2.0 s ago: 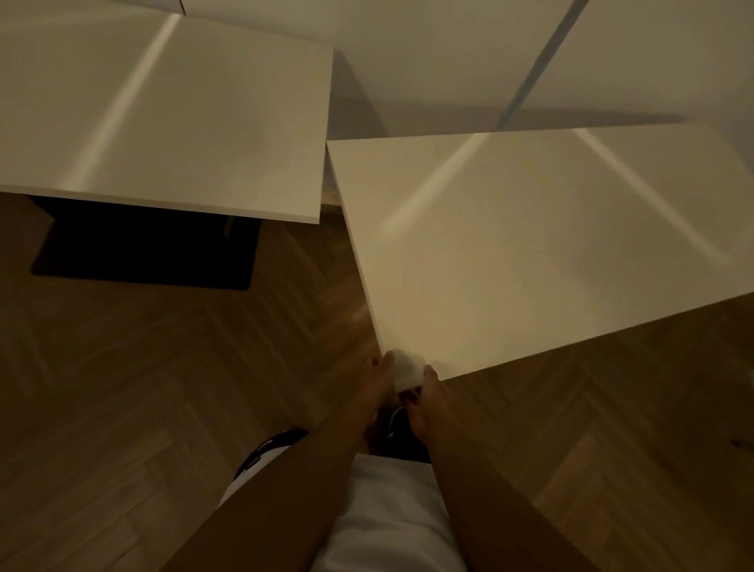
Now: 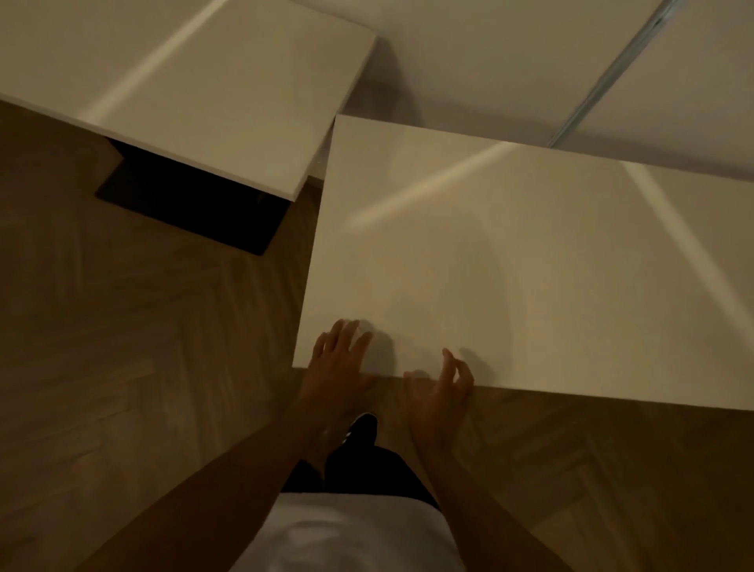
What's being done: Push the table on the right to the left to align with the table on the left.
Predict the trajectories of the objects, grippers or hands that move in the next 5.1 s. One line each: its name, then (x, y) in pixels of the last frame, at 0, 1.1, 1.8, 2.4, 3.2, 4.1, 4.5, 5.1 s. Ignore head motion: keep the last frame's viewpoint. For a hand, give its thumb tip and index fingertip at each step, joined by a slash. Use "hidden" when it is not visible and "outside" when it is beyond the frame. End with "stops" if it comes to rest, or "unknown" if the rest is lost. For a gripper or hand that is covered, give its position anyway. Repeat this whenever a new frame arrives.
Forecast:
white table with black base: (577, 259) (499, 286) (492, 289) (515, 320) (552, 314) (545, 300) (546, 307) (583, 318)
left hand: (385, 373)/(368, 330) (386, 376)/(374, 328) (381, 362)/(375, 316) (410, 381)/(395, 325) (468, 374)/(460, 325) (458, 360)/(451, 314) (466, 367)/(460, 315) (525, 391)/(518, 334)
right hand: (410, 373)/(444, 351) (398, 371)/(412, 329) (392, 358)/(407, 319) (414, 372)/(430, 324) (489, 370)/(508, 330) (481, 359)/(506, 323) (486, 363)/(508, 324) (546, 387)/(561, 351)

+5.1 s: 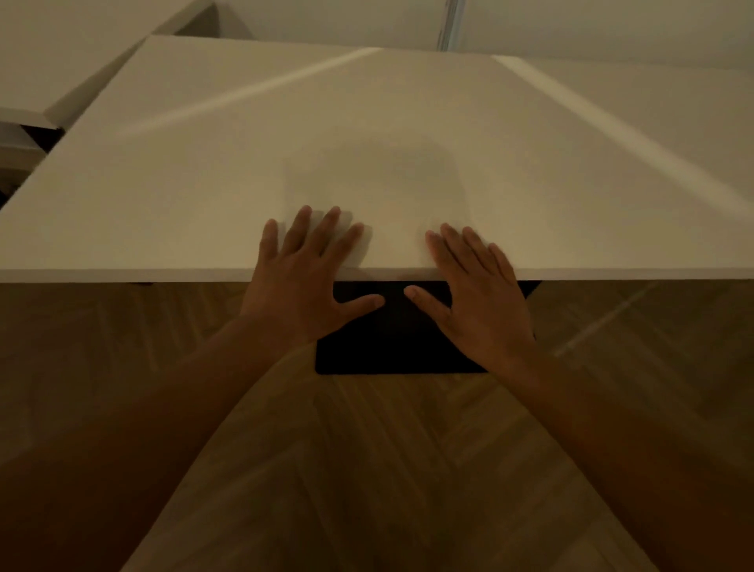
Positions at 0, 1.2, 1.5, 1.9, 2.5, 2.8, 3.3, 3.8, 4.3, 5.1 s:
white table with black base: (430, 153) (451, 152) (447, 151) (446, 147) (443, 145) (444, 146) (444, 147) (455, 153) (455, 153) (495, 150)
left hand: (379, 296)/(357, 217) (403, 274)/(379, 200) (401, 271)/(379, 196) (394, 260)/(375, 188) (387, 253)/(368, 185) (388, 255)/(367, 187) (389, 255)/(367, 184) (463, 267)/(443, 195) (657, 281)/(645, 199) (713, 268)/(692, 202)
right hand: (413, 285)/(434, 235) (472, 273)/(486, 206) (471, 269)/(484, 202) (463, 261)/(480, 196) (455, 256)/(474, 193) (456, 256)/(476, 194) (456, 253)/(476, 193) (486, 251)/(498, 184) (682, 265)/(693, 190) (715, 269)/(726, 198)

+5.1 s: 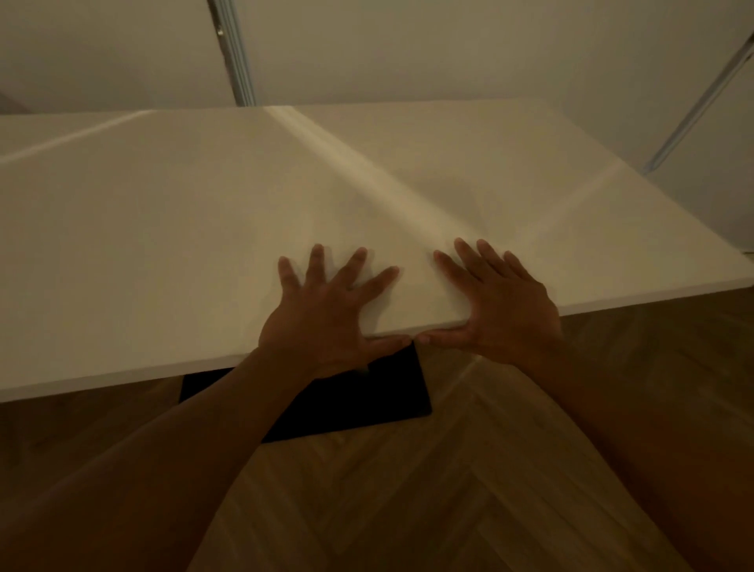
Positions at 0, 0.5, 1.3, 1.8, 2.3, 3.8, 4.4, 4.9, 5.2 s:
white table with black base: (277, 206) (283, 209) (294, 207) (295, 201) (307, 187) (308, 200) (268, 206) stops
left hand: (406, 338)/(394, 258) (410, 336)/(398, 260) (411, 333)/(397, 257) (415, 328)/(398, 253) (423, 323)/(400, 255) (630, 272)/(598, 215) (611, 273)/(577, 221) (458, 309)/(454, 261) (365, 320)/(358, 270)
right hand: (421, 334)/(440, 245) (425, 337)/(441, 256) (427, 327)/(442, 255) (427, 324)/(442, 251) (460, 318)/(463, 252) (623, 269)/(602, 215) (615, 269)/(595, 213) (469, 305)/(456, 258) (403, 314)/(401, 252)

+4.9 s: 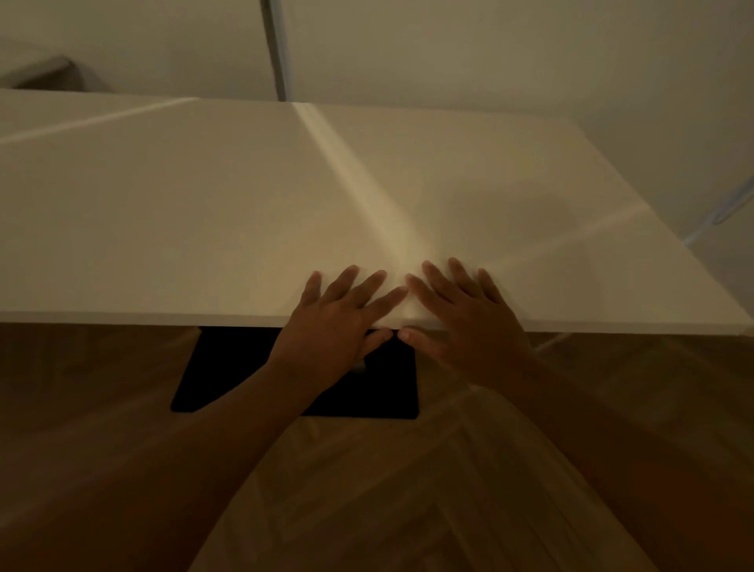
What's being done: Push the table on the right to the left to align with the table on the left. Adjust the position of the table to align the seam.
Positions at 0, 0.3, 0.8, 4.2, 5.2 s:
white table with black base: (286, 198) (286, 198) (278, 204) (74, 152) outside
left hand: (390, 330)/(403, 282) (295, 321)/(307, 273) (200, 324)/(212, 247) outside outside
right hand: (403, 328)/(412, 279) (334, 324)/(358, 263) (254, 323)/(288, 250) (70, 284)/(119, 255) outside

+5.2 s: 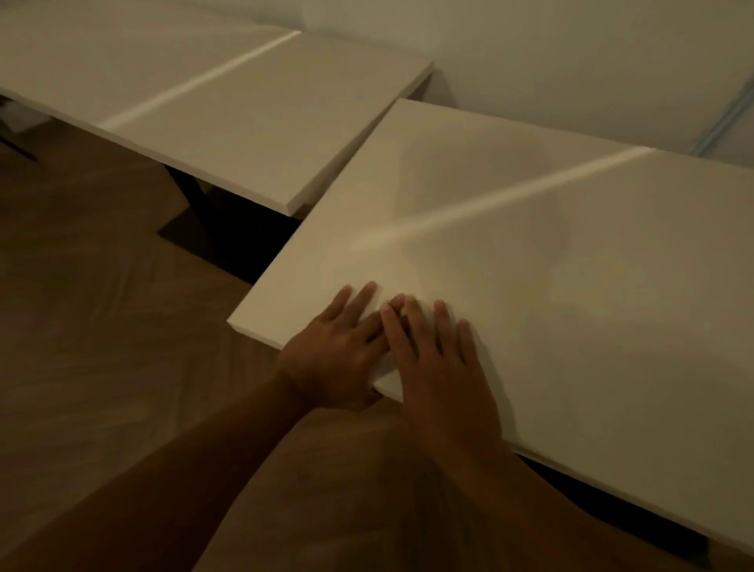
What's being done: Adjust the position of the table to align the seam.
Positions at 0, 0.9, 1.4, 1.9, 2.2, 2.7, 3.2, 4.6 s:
white table with black base: (624, 283) (618, 273) (559, 282) (549, 247) (551, 231) (545, 238) (554, 240) (739, 314)
left hand: (401, 397)/(407, 313) (384, 322)/(404, 281) (334, 278)/(344, 255) (334, 249)/(347, 234) (334, 243)/(347, 226) (334, 239)/(346, 222) (335, 238)/(347, 219) (653, 456)/(666, 358)
right hand: (403, 375)/(397, 308) (390, 323)/(413, 268) (341, 336)/(382, 271) (340, 300)/(380, 249) (339, 294)/(379, 245) (339, 287)/(379, 240) (339, 289)/(381, 240) (749, 502)/outside

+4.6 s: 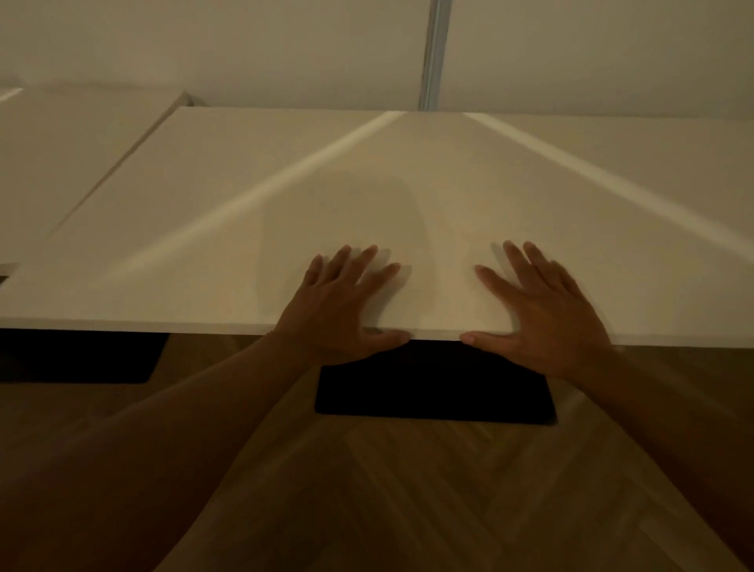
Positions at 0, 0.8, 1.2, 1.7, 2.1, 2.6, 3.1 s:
white table with black base: (430, 210) (455, 209) (448, 214) (453, 211) (462, 210) (465, 199) (457, 192)
left hand: (405, 335)/(396, 260) (428, 334)/(417, 258) (429, 331)/(416, 256) (431, 331)/(417, 258) (437, 328)/(425, 256) (444, 321)/(431, 249) (429, 315)/(415, 249)
right hand: (465, 333)/(479, 260) (497, 332)/(504, 261) (495, 332)/(505, 272) (501, 334)/(503, 263) (510, 331)/(509, 261) (513, 318)/(512, 251) (490, 313)/(509, 266)

